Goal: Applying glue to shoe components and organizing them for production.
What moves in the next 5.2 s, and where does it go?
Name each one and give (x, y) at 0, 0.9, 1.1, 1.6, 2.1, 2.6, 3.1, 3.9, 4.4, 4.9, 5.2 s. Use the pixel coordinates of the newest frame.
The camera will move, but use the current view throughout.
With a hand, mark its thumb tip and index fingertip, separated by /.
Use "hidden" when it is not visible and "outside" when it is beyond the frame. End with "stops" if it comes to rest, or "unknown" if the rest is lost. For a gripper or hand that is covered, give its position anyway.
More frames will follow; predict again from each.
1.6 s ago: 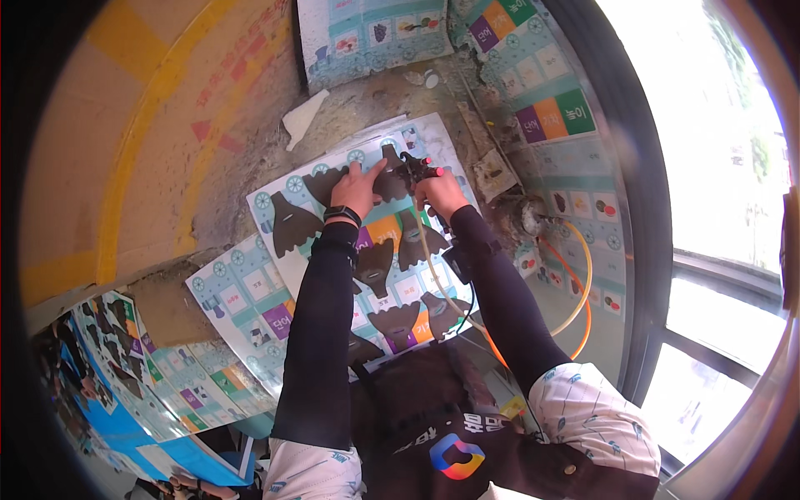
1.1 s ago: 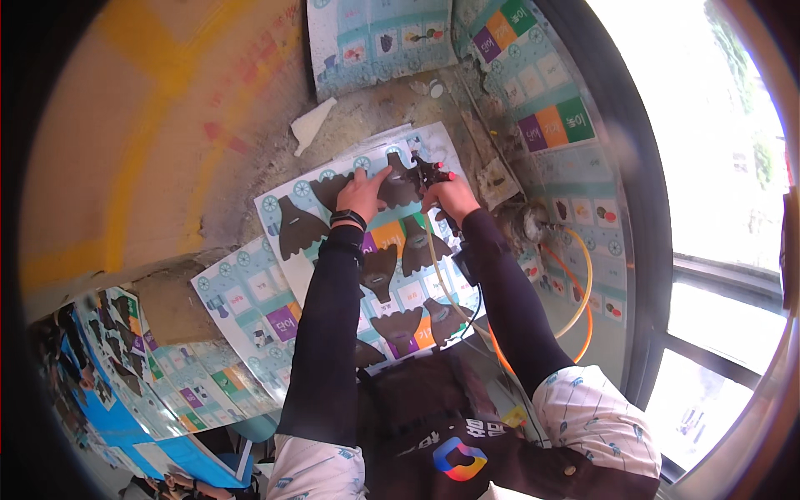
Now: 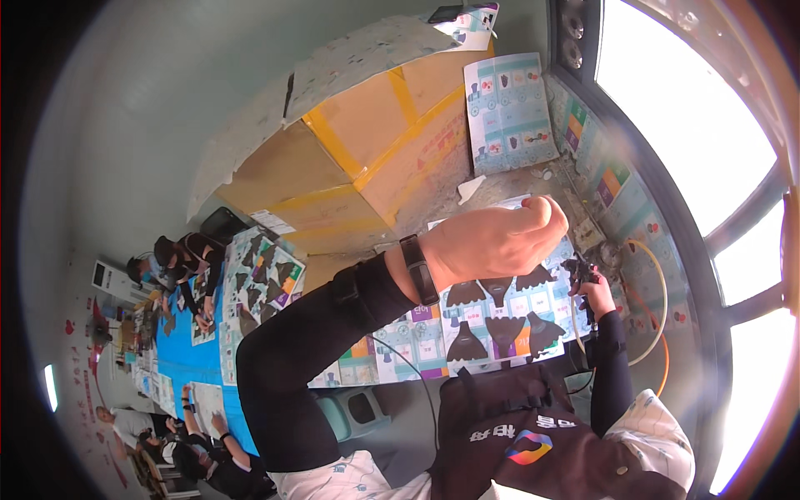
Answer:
black glue spray gun: (580, 272) (565, 263) (547, 248) (525, 232) (504, 208) (484, 210) (481, 212) (452, 212) (448, 220) (448, 218) (509, 245)
left hand: (535, 226)/(528, 215) (503, 223)/(507, 214) (498, 222)/(501, 213) (487, 216)/(488, 208) (466, 231)/(475, 218) (478, 249)/(481, 224) (479, 250)/(482, 224) (444, 255)/(451, 231) (444, 257)/(453, 234) (444, 255)/(451, 233) (419, 309)/(415, 302)
right hand: (583, 289)/(576, 278) (567, 287)/(561, 277) (560, 280)/(552, 269) (547, 266)/(542, 258) (521, 243)/(519, 245) (501, 244)/(502, 247) (501, 246)/(500, 251) (470, 248)/(469, 249) (466, 252)/(468, 258) (467, 251)/(468, 253) (529, 281)/(531, 268)

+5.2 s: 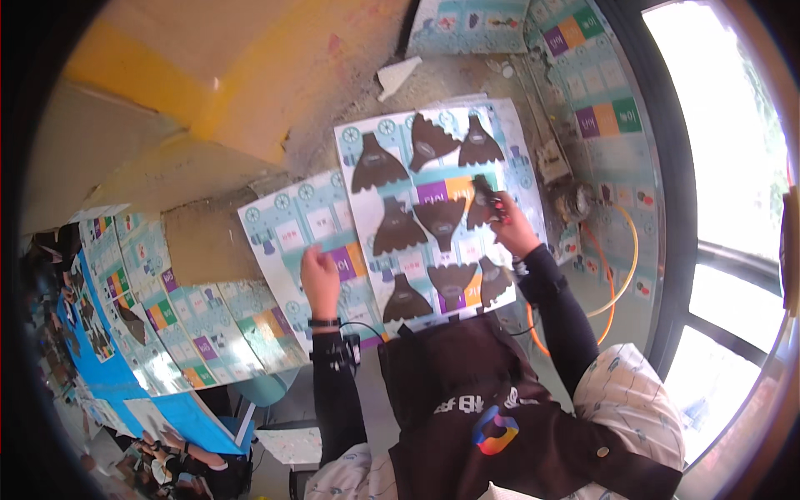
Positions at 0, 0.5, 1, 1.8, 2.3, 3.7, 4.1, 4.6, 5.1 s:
black glue spray gun: (489, 197) (552, 245) (560, 250) (560, 250) (560, 250) (560, 250) (560, 250) (567, 240) (569, 263)
color-block printed sheet with brown shoe pieces: (438, 219) (425, 210) (437, 215) (318, 316) (155, 295) (143, 256) stops
pale blue printed sheet with brown shoe pieces: hidden hidden hidden (462, 227) (456, 237) (452, 213) (449, 214) (462, 212) (477, 212)
left hand: (331, 258)/(323, 248) (375, 317)/(362, 314) (381, 312)/(376, 308) (347, 375)/(342, 367) (225, 330)/(222, 331) (353, 322)/(343, 315) (393, 305)/(384, 308) (422, 293)/(414, 278) (496, 272)/(500, 239)
right hand: (488, 223)/(489, 203) (528, 261)/(538, 243) (503, 268)/(505, 261) (445, 304)/(440, 286) (405, 293)/(400, 280) (540, 270)/(541, 264) (515, 275)/(515, 271) (552, 257)/(557, 239) (554, 272)/(550, 263)

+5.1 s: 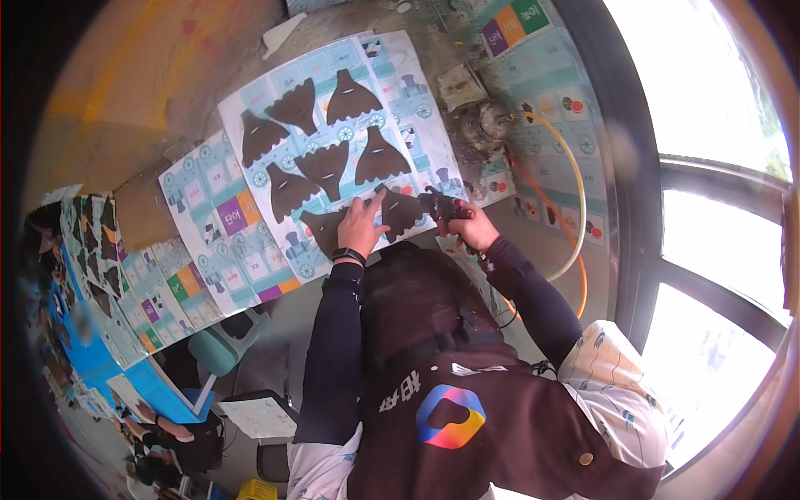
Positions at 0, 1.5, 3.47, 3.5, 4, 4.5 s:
black glue spray gun: (445, 207) (420, 221) (384, 234) (384, 232) (389, 218) (377, 224)
left hand: (386, 229)/(383, 191) (372, 228)/(362, 199) (350, 233)/(348, 211) (350, 231)/(348, 210) (353, 221)/(356, 199) (350, 221)/(356, 199)
right hand: (450, 223)/(447, 213) (434, 233)/(424, 227) (393, 250)/(397, 232) (394, 249)/(397, 231) (398, 234)/(399, 217) (396, 236)/(395, 230)

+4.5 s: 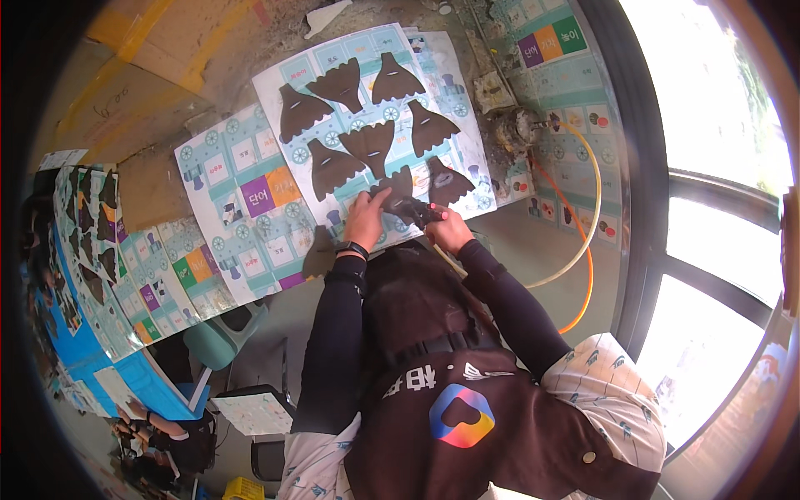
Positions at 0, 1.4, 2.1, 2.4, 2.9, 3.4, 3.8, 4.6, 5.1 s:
black glue spray gun: (419, 212) (388, 224) (370, 232) (385, 225) (369, 173) (351, 165) (362, 160) (403, 161) (410, 163)
left hand: (380, 211)/(388, 189) (346, 239)/(334, 216) (348, 244)/(346, 208) (348, 244)/(346, 209) (325, 187)/(319, 151) (326, 187)/(325, 148) (325, 188)/(324, 148) (356, 165)/(364, 141) (355, 171)/(364, 140)
right hand: (429, 227)/(427, 221) (392, 242)/(391, 226) (380, 246)/(374, 232) (392, 240)/(388, 227) (366, 197)/(368, 188) (351, 180)/(353, 178) (362, 176)/(363, 175) (404, 180)/(404, 175) (411, 180)/(412, 180)

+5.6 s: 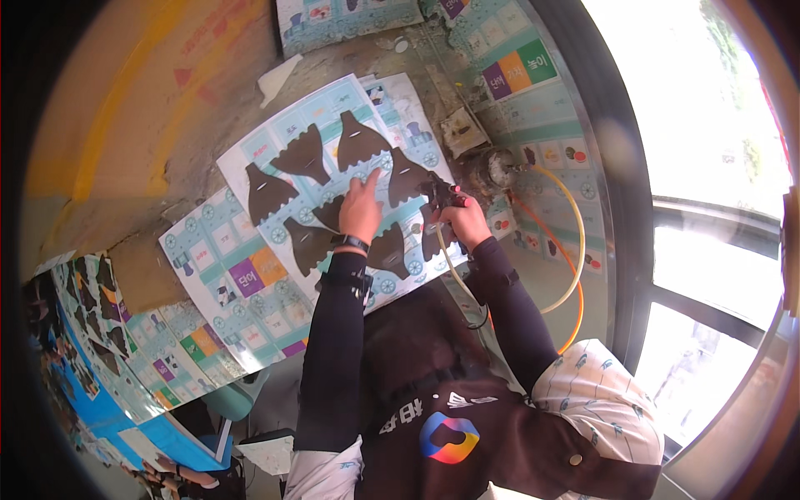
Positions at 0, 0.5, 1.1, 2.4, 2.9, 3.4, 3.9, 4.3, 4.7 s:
black glue spray gun: (444, 194) (426, 175) (429, 173) (380, 145) (382, 139) (339, 149) (346, 150) (328, 159) (293, 170)
left hand: (374, 204)/(371, 171) (384, 198)/(390, 156) (386, 197)/(392, 158) (349, 169)/(346, 133) (344, 166)/(341, 136) (292, 174)/(288, 156) (292, 174)/(289, 155) (271, 185)/(262, 165) (268, 209)/(255, 174)
right hand: (440, 216)/(436, 210) (429, 196)/(428, 194) (433, 193)/(433, 194) (384, 161)/(384, 165) (383, 159)/(380, 157) (338, 167)/(344, 169) (349, 169)/(349, 170) (327, 183)/(323, 179) (295, 196)/(295, 191)

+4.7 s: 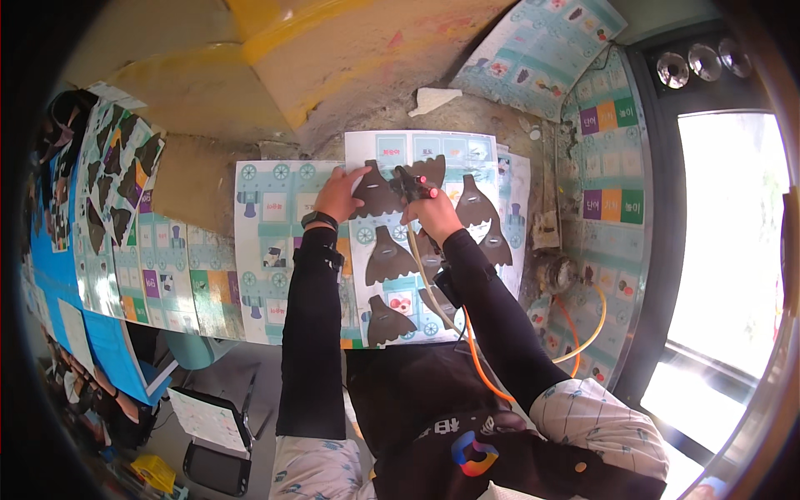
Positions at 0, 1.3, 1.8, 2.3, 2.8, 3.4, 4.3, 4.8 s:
black glue spray gun: (412, 186) (503, 285) (496, 295) (540, 256) stops
pale blue printed sheet with brown shoe pieces: (428, 247) (428, 247) (422, 240) (424, 242) (417, 240) (357, 230) (336, 215) (346, 215)
left hand: (359, 204)/(368, 166) (330, 262)/(323, 254) (352, 327)/(347, 325) (341, 317)/(342, 306) (339, 329)/(340, 320) (328, 318)/(324, 309) (331, 290)/(324, 285) (333, 284)/(329, 279)
right hand: (407, 211)/(407, 206) (502, 318)/(509, 300) (504, 325)/(519, 312) (482, 298)/(489, 288) (501, 246)/(498, 234) (444, 213)/(437, 205) (427, 222)/(422, 220) (430, 233)/(426, 235)

